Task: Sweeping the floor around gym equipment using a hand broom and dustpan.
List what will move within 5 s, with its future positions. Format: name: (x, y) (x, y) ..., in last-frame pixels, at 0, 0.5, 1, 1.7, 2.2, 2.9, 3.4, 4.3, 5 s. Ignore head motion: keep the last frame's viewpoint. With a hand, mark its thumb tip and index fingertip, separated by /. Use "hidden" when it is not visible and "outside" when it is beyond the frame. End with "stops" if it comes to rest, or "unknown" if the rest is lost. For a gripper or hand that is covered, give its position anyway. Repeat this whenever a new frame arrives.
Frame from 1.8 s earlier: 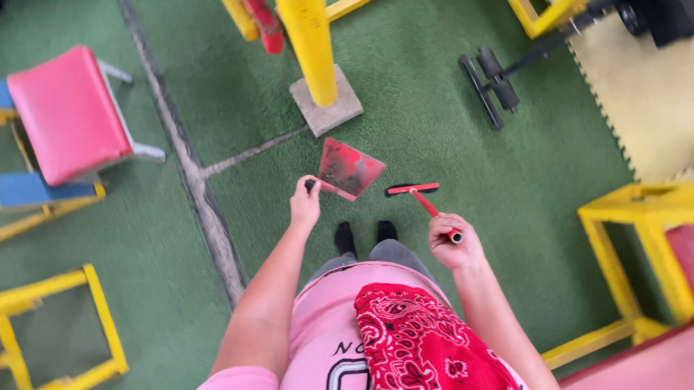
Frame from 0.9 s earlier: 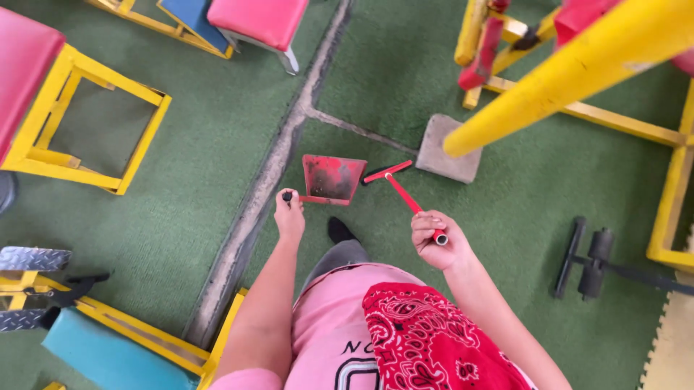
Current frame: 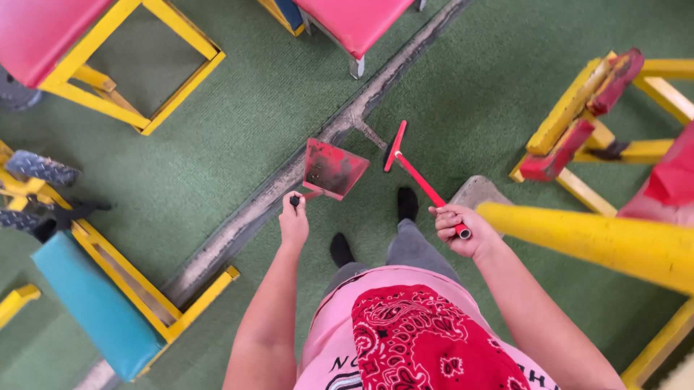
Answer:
red long-handled dustpan: (331, 170) (368, 149) (367, 145) (356, 155) (327, 152) (200, 127) (171, 119) (173, 113) (149, 107)
red broom with black bristles: (423, 184) (471, 88) (425, 147) (407, 141) (362, 118) (256, 88) (250, 66) (218, 49) (206, 4)
left hand: (302, 199)/(298, 196) (354, 176)/(350, 172) (365, 162)/(359, 158) (354, 168)/(349, 165) (309, 186)/(305, 185) (192, 162)/(187, 162) (173, 144)/(169, 142) (182, 135)/(176, 136) (125, 146)/(121, 147)
right hand: (441, 210)/(437, 210) (485, 125)/(484, 117) (477, 164)/(458, 159) (458, 155)/(442, 148) (427, 125)/(412, 132) (306, 107)/(301, 105) (264, 96)/(266, 90) (240, 70)/(241, 73) outside

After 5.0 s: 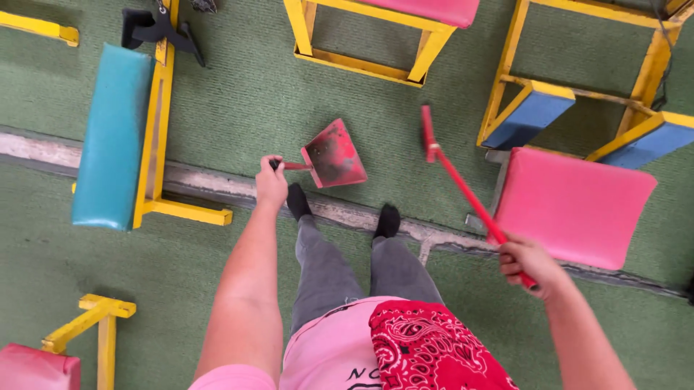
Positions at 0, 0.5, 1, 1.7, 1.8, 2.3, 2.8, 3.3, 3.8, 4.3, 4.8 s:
red long-handled dustpan: (332, 156) (276, 105) (256, 96) (255, 100) (255, 101) (251, 144) (249, 159) (221, 171) (228, 163) (191, 137) (175, 112)
red broom with black bristles: (467, 194) (341, 155) (363, 174) (280, 156) (303, 169) (420, 218) (247, 218) (309, 235) (240, 237) (313, 199) (207, 173)
left hand: (280, 163)/(276, 158) (260, 121)/(257, 113) (239, 114)/(236, 96) (233, 118)/(234, 109) (225, 120)/(227, 110) (218, 154)/(220, 145) (228, 172)/(222, 151) (198, 189)/(210, 173) (206, 176)/(211, 167) (151, 132)/(154, 124) (153, 126)/(156, 116)
right hand: (499, 249)/(494, 240) (320, 199)/(324, 192) (369, 225)/(376, 217) (290, 210)/(297, 194) (318, 226)/(320, 210) (415, 236)/(414, 238) (243, 271)/(251, 251) (282, 268)/(293, 258) (233, 305)/(246, 281) (296, 223)/(296, 222) (204, 230)/(222, 208)

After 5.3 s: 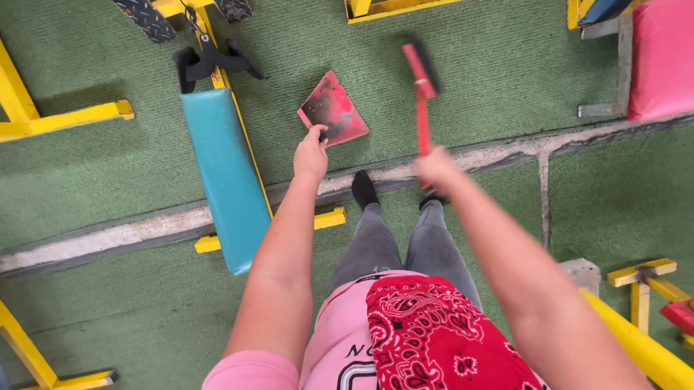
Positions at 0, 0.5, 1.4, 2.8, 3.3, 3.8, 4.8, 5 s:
red long-handled dustpan: (332, 112) (324, 117) (325, 64) outside outside outside stops
red broom with black bristles: (423, 121) (397, 155) outside outside outside outside outside outside
left hand: (324, 140)/(324, 130) (306, 141)/(302, 130) (310, 108)/(299, 106) outside outside outside outside outside
right hand: (418, 167)/(420, 167) (439, 209)/(426, 180) outside outside outside outside outside outside

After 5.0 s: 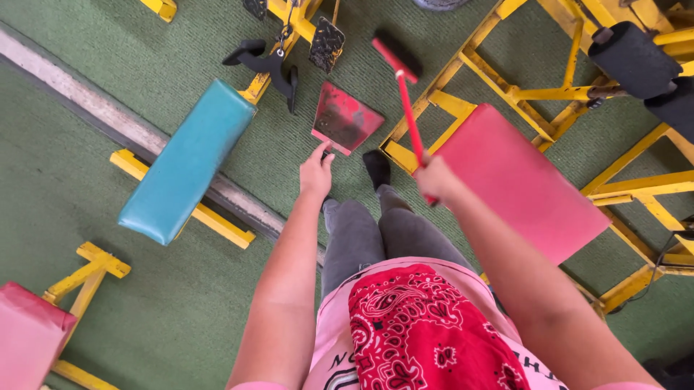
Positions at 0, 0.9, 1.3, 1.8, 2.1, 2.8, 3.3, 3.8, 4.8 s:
red long-handled dustpan: (345, 119) (341, 116) (342, 116) (340, 126) (324, 140) (330, 214) (384, 323) outside outside
red broom with black bristles: (411, 121) (447, 103) (423, 57) (398, 169) (392, 149) (348, 297) outside outside outside
left hand: (332, 155)/(328, 142) (326, 161)/(321, 148) (325, 160)/(321, 146) (327, 163)/(320, 151) (292, 170)/(288, 159) (298, 215)/(299, 206) (357, 309)/(362, 304) (417, 385)/(423, 383) outside
right hand: (418, 171)/(417, 157) (483, 140)/(473, 118) (445, 109)/(440, 91) (434, 210)/(428, 191) (384, 194)/(390, 181) (342, 337)/(342, 338) outside outside outside

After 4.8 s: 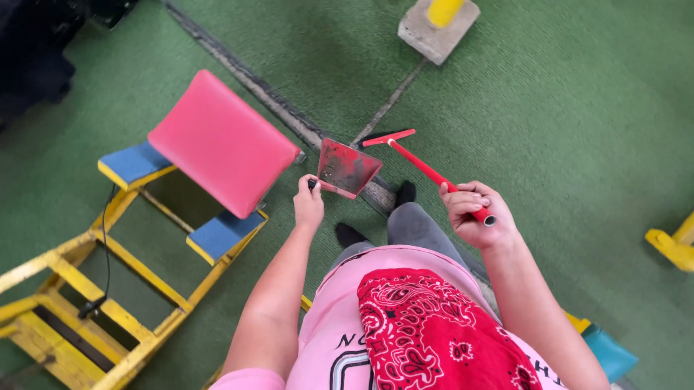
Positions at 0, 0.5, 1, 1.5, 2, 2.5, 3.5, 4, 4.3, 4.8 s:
red long-handled dustpan: (345, 169) (365, 112) (354, 60) (325, 33) (316, 18) (313, 30) (307, 28) (313, 23) stops
red broom with black bristles: (425, 170) (457, 90) (425, 45) (388, 40) (367, 46) (349, 62) (351, 61) (341, 70) (349, 40) (357, 27)
left hand: (317, 184)/(313, 179) (326, 128)/(322, 123) (314, 78)/(310, 73) (291, 55)/(292, 45) (294, 55)/(299, 29) (288, 68)/(291, 38) (286, 70)/(290, 37) (283, 67)/(288, 33) stops
right hand: (461, 186)/(451, 183) (475, 122)/(470, 120) (444, 85)/(444, 89) (385, 78)/(391, 72) (381, 85)/(382, 79) (335, 107)/(349, 95) (371, 97)/(375, 88) (339, 116)/(348, 105) (364, 79)/(369, 69) (367, 58)/(370, 52)

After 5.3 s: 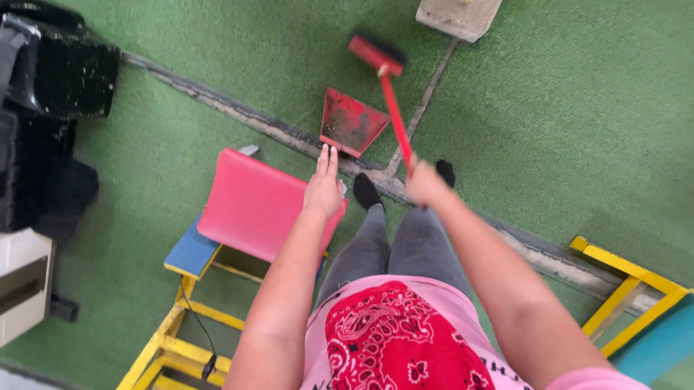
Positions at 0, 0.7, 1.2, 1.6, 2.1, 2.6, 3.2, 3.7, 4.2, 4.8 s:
red long-handled dustpan: (350, 124) (349, 135) (347, 140) (321, 149) (308, 146) (311, 139) (365, 155) (510, 145) (658, 112) outside
red broom with black bristles: (397, 121) (405, 158) (432, 181) (462, 144) (384, 176) (362, 155) (452, 187) (677, 192) outside outside
left hand: (338, 186)/(331, 149) (336, 178)/(332, 152) (318, 169)/(317, 165) (301, 172)/(304, 165) (291, 174)/(291, 164) (297, 167)/(295, 162) (335, 177)/(333, 173) (465, 157)/(463, 151) (618, 115)/(613, 108) outside
right hand: (410, 175)/(414, 158) (418, 204)/(418, 186) (470, 237)/(465, 215) (461, 186)/(462, 176) (431, 223)/(424, 197) (375, 207)/(376, 197) (479, 214)/(475, 215) outside outside outside

